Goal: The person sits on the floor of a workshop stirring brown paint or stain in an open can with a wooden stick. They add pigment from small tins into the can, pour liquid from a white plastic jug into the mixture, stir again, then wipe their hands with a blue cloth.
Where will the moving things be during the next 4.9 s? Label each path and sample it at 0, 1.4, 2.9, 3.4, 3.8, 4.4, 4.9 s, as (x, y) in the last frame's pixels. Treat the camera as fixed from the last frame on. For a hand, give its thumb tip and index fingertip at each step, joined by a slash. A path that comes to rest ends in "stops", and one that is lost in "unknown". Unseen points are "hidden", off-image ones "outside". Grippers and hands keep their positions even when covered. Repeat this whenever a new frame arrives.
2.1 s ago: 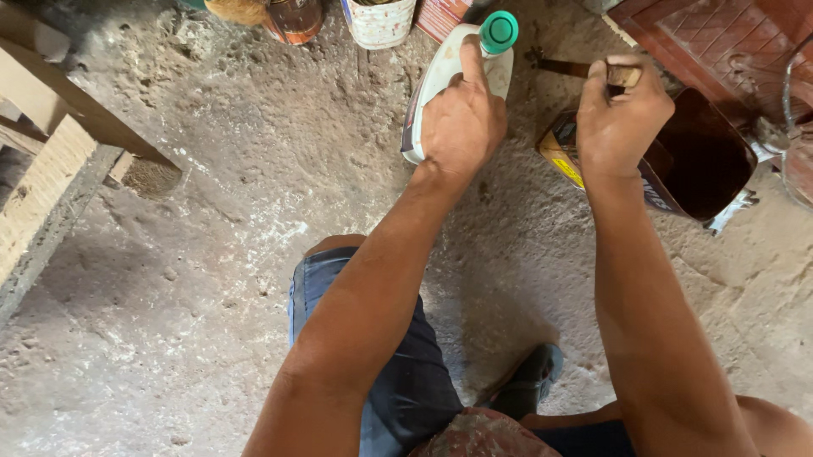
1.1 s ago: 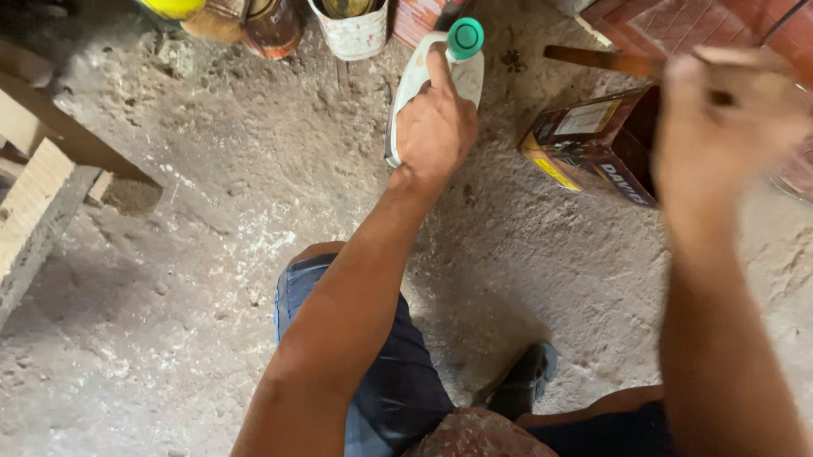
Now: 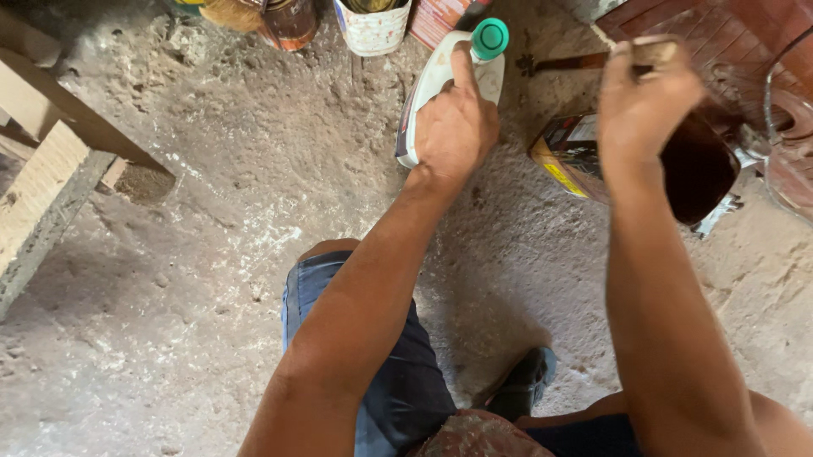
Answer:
white plastic jug with green cap: (451, 91) (469, 95) (469, 96) (469, 94) (469, 95) (465, 100) (483, 113)
wooden stirring stick: (603, 60) (735, 187) (724, 186) (718, 192) (726, 199) (757, 176) (705, 175)
left hand: (482, 101)/(456, 45) (467, 101)/(445, 45) (467, 101)/(445, 43) (466, 100)/(445, 42) (467, 102)/(445, 44) (466, 99)/(440, 85) (472, 110)/(456, 90)
right hand: (635, 49)/(636, 53) (745, 191)/(753, 186) (723, 191)/(732, 183) (725, 190)/(733, 185) (721, 195)/(727, 188) (784, 184)/outside (673, 199)/(659, 204)

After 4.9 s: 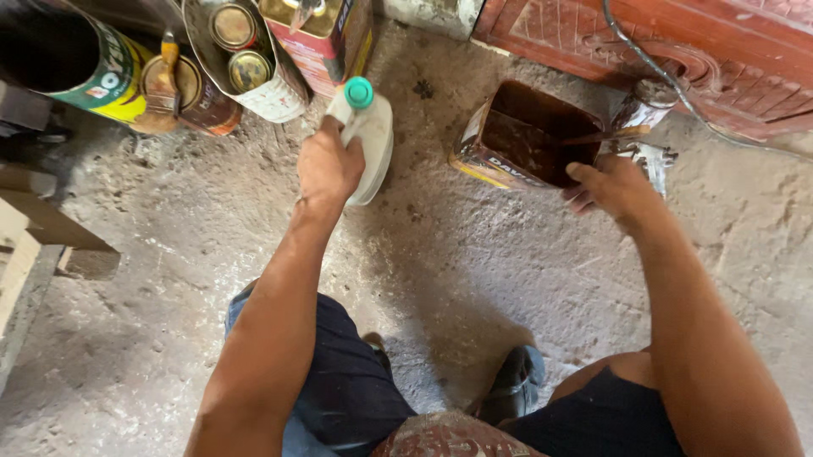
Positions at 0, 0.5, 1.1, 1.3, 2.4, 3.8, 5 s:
white plastic jug with green cap: (361, 140) (345, 175) (338, 179) (339, 181) (342, 189) hidden (346, 192)
wooden stirring stick: (600, 137) (598, 116) (506, 2) outside (482, 31) stops
open rectangular Davies can: (530, 137) (521, 121) (436, 27) (442, 27) (449, 47) stops
blue cloth: hidden outside outside outside outside (139, 187) (477, 227)
left hand: (355, 140)/(339, 128) (332, 166)/(316, 162) (345, 188)/(327, 189) (344, 189)/(325, 189) (125, 133)/(88, 108) unknown
right hand: (576, 167)/(574, 175) (571, 146)/(560, 144) (491, 24)/(486, 15) (483, 15)/(485, 21) (432, 189)/(425, 155) (361, 128)/outside (502, 147)/(504, 150)

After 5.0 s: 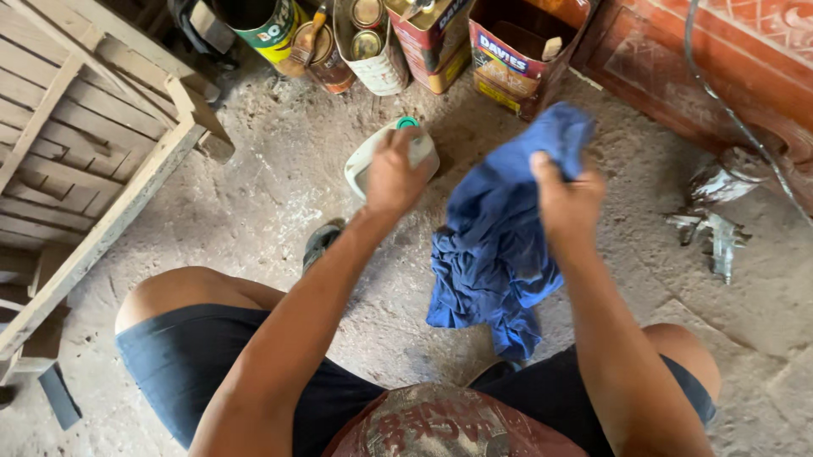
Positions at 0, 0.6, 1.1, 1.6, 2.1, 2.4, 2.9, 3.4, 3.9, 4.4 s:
white plastic jug with green cap: (391, 159) (464, 200) (453, 202) (457, 206) (406, 195) (408, 201) (397, 188) (457, 184) (447, 188) (442, 184)
blue cloth: (502, 235) (503, 259) (499, 265) (494, 266) (501, 291) (489, 273) (494, 279) (486, 269) (495, 255) (496, 249)
left hand: (427, 161)/(417, 136) (462, 208)/(463, 165) (502, 189)/(478, 171) (480, 178)/(444, 170) (540, 165)/(536, 151) (512, 152)/(481, 136) (532, 147)/(519, 132) (471, 158)/(446, 140) (486, 184)/(481, 161) (466, 183)/(487, 169)
right hand: (536, 160)/(539, 165) (545, 173)/(558, 163) (534, 172)/(540, 174) (476, 186)/(491, 180) (466, 187)/(469, 192) (492, 161)/(495, 168) (478, 171)/(478, 177) (485, 150)/(492, 158) (528, 133)/(535, 152) (539, 128)/(541, 144)

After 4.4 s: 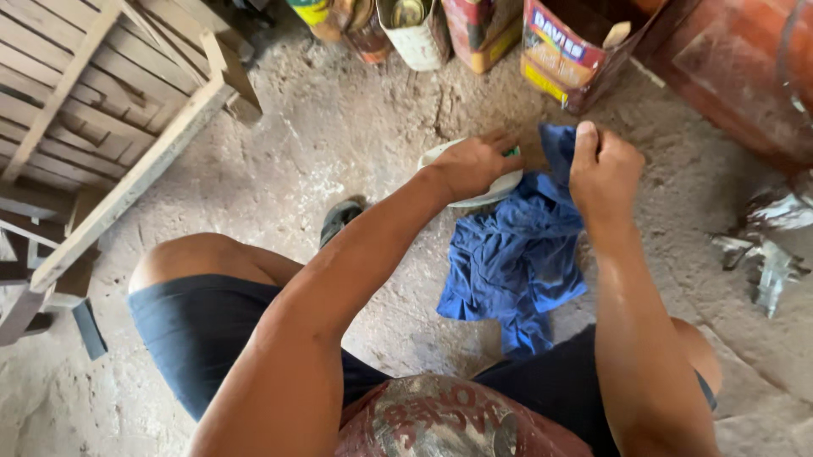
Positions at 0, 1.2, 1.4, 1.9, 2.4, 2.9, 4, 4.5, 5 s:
white plastic jug with green cap: (470, 173) (345, 100) stops
blue cloth: (518, 248) (507, 264) (499, 253) (499, 265) (536, 253) (512, 263) (525, 269) (521, 261) (520, 263)
left hand: (496, 176)/(521, 162) (524, 124)/(527, 114) (548, 177)/(549, 153) (556, 185)/(557, 194) (540, 195)/(560, 197) (599, 208)/(590, 190) (594, 204)/(594, 188) (588, 211)/(581, 211) (596, 197)/(584, 200)
right hand: (586, 125)/(585, 142) (611, 143)/(525, 119) (653, 141)/(591, 99) (670, 166)/(657, 101) (741, 174)/(685, 103) (727, 163)/(669, 91) (740, 164)/(685, 90) (727, 183)/(708, 116) (739, 186)/(729, 112)

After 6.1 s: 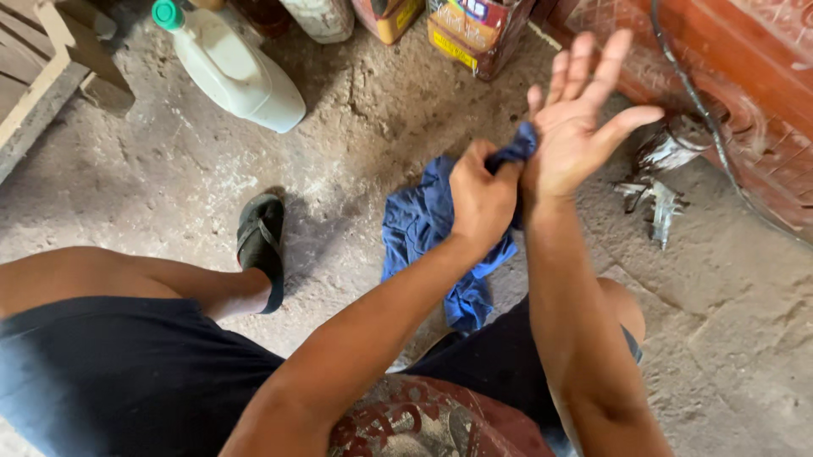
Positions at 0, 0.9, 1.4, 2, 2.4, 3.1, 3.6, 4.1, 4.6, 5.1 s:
blue cloth: (442, 228) (449, 248) (460, 245) (461, 215) (445, 224) (432, 225) (431, 239) (422, 215) stops
left hand: (510, 158)/(505, 160) (420, 123)/(450, 114) (389, 82)/(417, 73) (439, 86)/(423, 87) (524, 181)/(515, 180) (508, 164)/(506, 178) (512, 169)/(509, 187) (505, 188)/(517, 176) (525, 189)/(521, 184) (472, 111)/(468, 100)
right hand: (648, 126)/(613, 49) (443, 141)/(445, 137) (424, 138)/(427, 110) (541, 87)/(481, 85) (658, 135)/(583, 60) (625, 159)/(605, 89) (607, 159)/(595, 96) (749, 174)/(698, 64) (672, 166)/(637, 69) (600, 157)/(487, 104)

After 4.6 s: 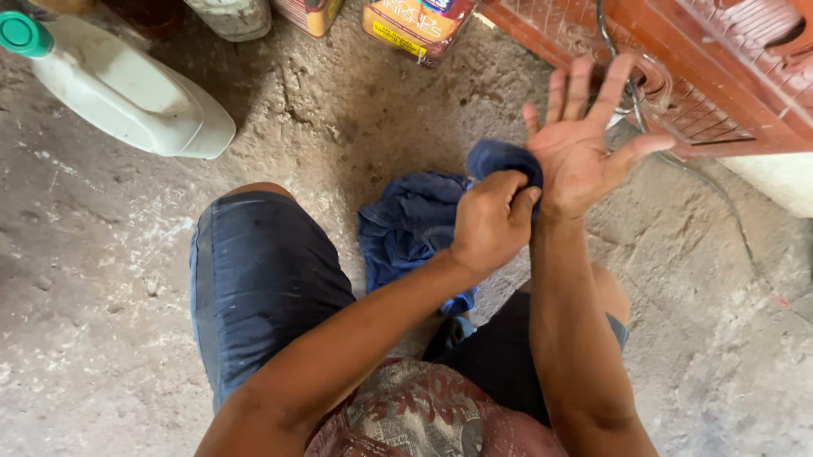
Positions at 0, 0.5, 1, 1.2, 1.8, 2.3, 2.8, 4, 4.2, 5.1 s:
blue cloth: (426, 226) (436, 227) (444, 207) (435, 233) (441, 221) (437, 214) (422, 234) stops
left hand: (529, 184)/(524, 180) (468, 116)/(461, 105) (460, 104)/(479, 103) (477, 116)/(473, 106) (470, 113)/(477, 105) (511, 154)/(501, 165) (502, 174)/(495, 186) (518, 191)/(507, 192) (497, 173)/(490, 179) (527, 193)/(518, 195)
right hand: (666, 150)/(614, 62) (612, 152)/(489, 110) (652, 168)/(520, 109) (643, 176)/(503, 114) (657, 159)/(518, 108) (672, 165)/(601, 76) (617, 172)/(604, 89) (650, 159)/(615, 77) (614, 169)/(592, 82) (657, 173)/(626, 86)

